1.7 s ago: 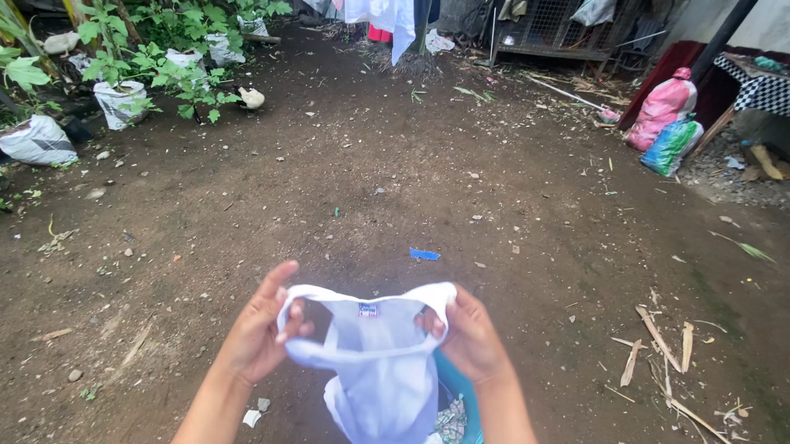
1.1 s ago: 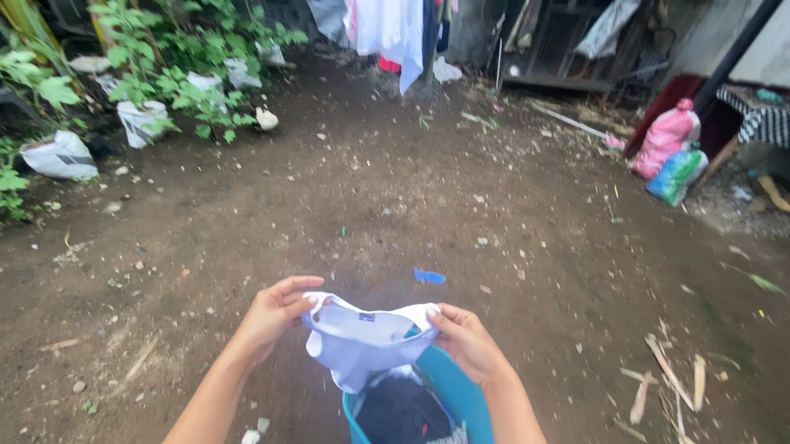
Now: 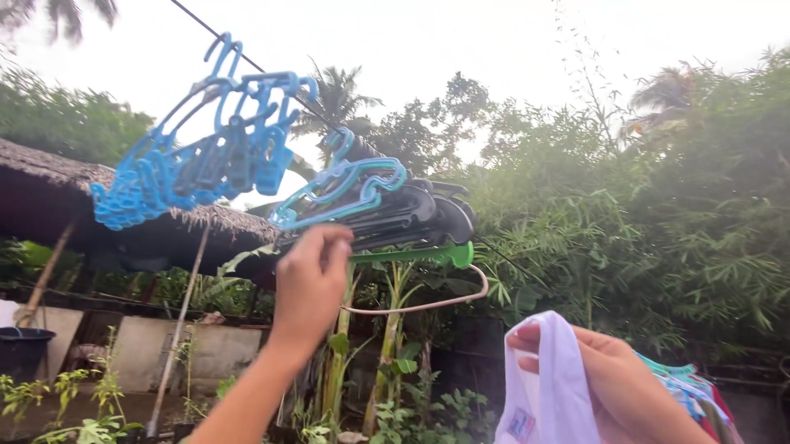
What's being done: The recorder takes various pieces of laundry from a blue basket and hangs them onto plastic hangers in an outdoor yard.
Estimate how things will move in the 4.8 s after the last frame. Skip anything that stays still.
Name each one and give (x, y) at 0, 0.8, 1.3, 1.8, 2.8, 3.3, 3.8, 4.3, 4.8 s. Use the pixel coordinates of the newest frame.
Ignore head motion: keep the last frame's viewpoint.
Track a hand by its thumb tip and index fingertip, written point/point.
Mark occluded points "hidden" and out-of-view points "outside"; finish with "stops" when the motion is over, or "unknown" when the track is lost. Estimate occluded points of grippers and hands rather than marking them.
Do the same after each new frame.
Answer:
white tank top with blue square label: (547, 388) (541, 382) outside outside outside outside outside outside outside
light blue plastic hanger with bow: (331, 187) (361, 174) (354, 161) (394, 261) outside outside outside outside outside
left hand: (344, 242)/(346, 237) (347, 170)/(352, 157) (348, 133)/(343, 139) unknown
right hand: (552, 330)/(522, 337) (538, 302)/(516, 311) (567, 432)/(541, 436) outside outside outside outside outside outside

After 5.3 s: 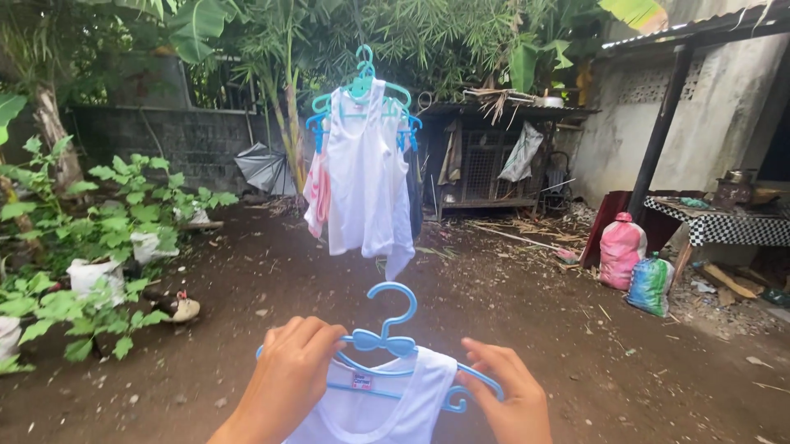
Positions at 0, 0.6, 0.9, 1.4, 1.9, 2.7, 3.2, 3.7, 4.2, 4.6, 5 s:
white tank top with blue square label: (370, 405) (369, 258) (384, 195) (387, 188) (393, 186) (390, 187) (393, 187) (389, 183) (387, 179) (391, 191) (391, 191)
light blue plastic hanger with bow: (380, 358) (393, 192) (393, 121) (393, 108) stops
left hand: (340, 350)/(344, 336) (362, 181)/(364, 174) (364, 104)/(367, 97) (363, 102)/(364, 92) (352, 183)/(351, 174) (344, 186)/(342, 169) (343, 198)/(342, 194) (319, 179)/(320, 185) (321, 180)/(314, 175) (325, 173)/(320, 171) (360, 191)/(363, 172)
right hand: (463, 381)/(468, 348) (417, 278)/(413, 266) (430, 215)/(425, 202) (441, 199)/(446, 193) (450, 204)/(452, 196) (473, 198)/(472, 194) (474, 194)/(471, 191) (479, 189)/(476, 190) (470, 193)/(467, 198) (466, 174)/(465, 164) (472, 204)/(474, 182)

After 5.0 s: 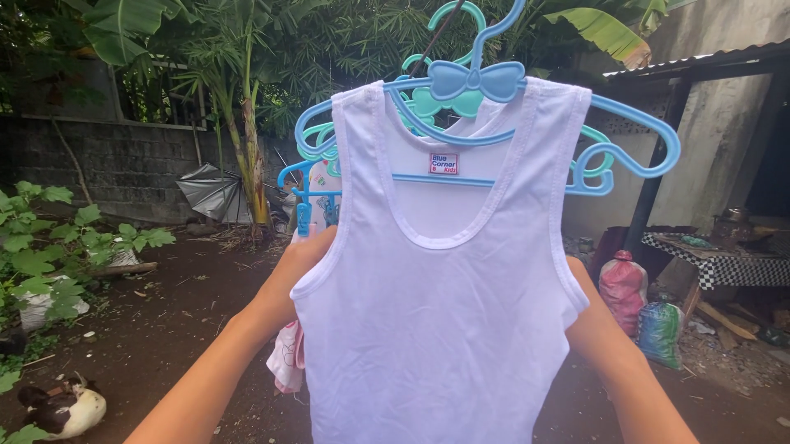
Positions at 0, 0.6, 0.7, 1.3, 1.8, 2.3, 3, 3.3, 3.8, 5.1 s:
left hand: (351, 271)/(356, 234) (320, 301)/(333, 290) (313, 304)/(321, 286) (263, 260)/(259, 248) outside/(191, 423) outside unknown
right hand: (542, 289)/(542, 251) (543, 264)/(531, 249) (550, 258)/(539, 252) (504, 257)/(504, 252) outside outside unknown

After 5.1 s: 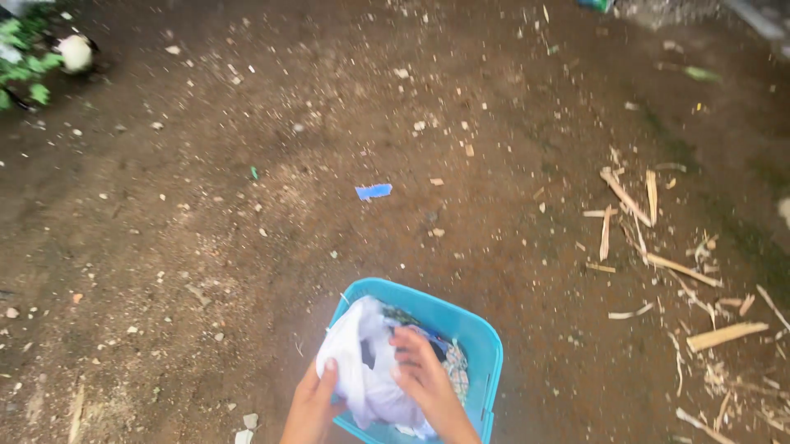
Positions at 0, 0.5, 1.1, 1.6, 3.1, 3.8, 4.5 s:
white racerback tank top with red logo: (368, 368) (253, 383) outside (362, 365) outside (323, 438) outside
left hand: (333, 369)/(338, 352) outside/(214, 381) outside/(300, 384) (277, 389)/(285, 358) outside/(319, 419) outside outside
right hand: (393, 375)/(398, 334) (343, 441)/(344, 408) (295, 400)/(305, 389) (438, 306)/(409, 300) outside outside outside

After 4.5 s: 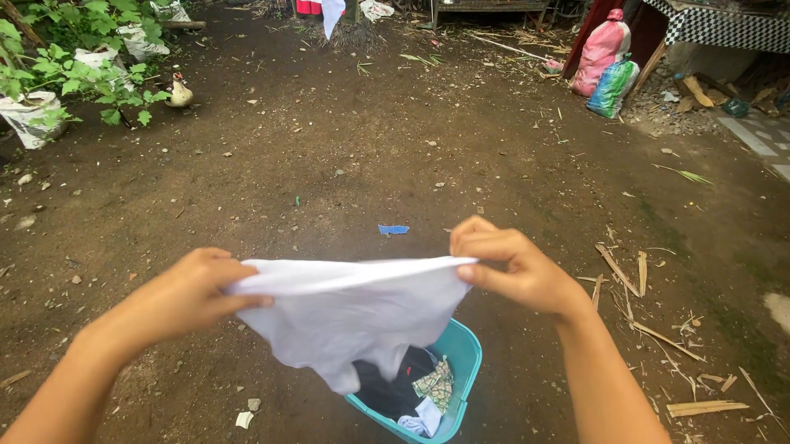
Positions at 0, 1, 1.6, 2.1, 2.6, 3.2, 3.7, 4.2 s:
white racerback tank top with red logo: (352, 311) (363, 199) (317, 254) (272, 269) (307, 261) (208, 141) outside hidden
left hand: (263, 303)/(269, 298) (251, 221)/(277, 219) (285, 139)/(318, 158) (252, 256)/(235, 263) (212, 195)/(207, 190) (69, 45)/(77, 22) outside unknown
right hand: (457, 277)/(460, 281) (439, 55)/(424, 73) (342, 178)/(345, 178) (242, 146)/(228, 163) (347, 170)/(350, 193) outside unknown

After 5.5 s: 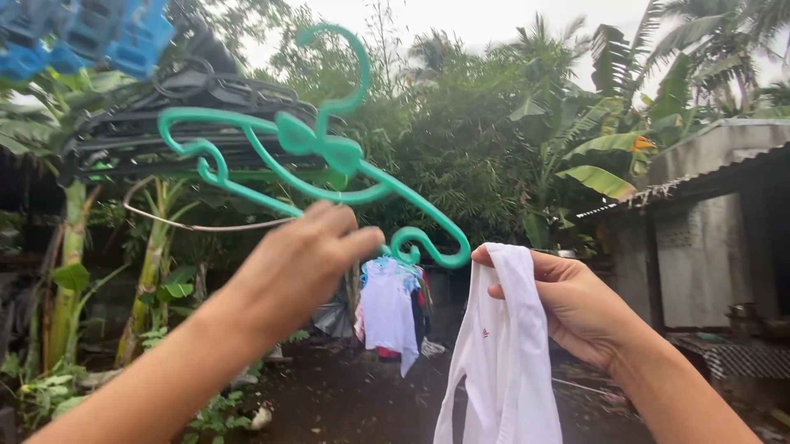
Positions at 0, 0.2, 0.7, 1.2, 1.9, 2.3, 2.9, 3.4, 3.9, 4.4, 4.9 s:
white racerback tank top with red logo: (500, 358) (530, 410) outside outside outside outside (410, 422) (391, 374) (392, 325) (402, 314) (400, 314)
mint green plastic hanger with bow: (315, 163) (399, 293) (475, 412) outside outside outside (423, 374) (400, 328) (398, 288) (405, 274) (401, 273)
left hand: (342, 248)/(371, 237) (416, 376)/(436, 360) outside outside outside outside/(386, 439) (392, 378)/(393, 377) (378, 332)/(378, 327) (381, 286)/(383, 281) (391, 271)/(392, 266) (376, 283)/(366, 278)
right hand: (499, 283)/(483, 256) (532, 318)/(508, 305) (530, 411)/(507, 399) outside outside outside (450, 415)/(466, 403) (419, 405)/(417, 389) (421, 338)/(427, 338) (423, 315)/(427, 320) (428, 318)/(429, 323)

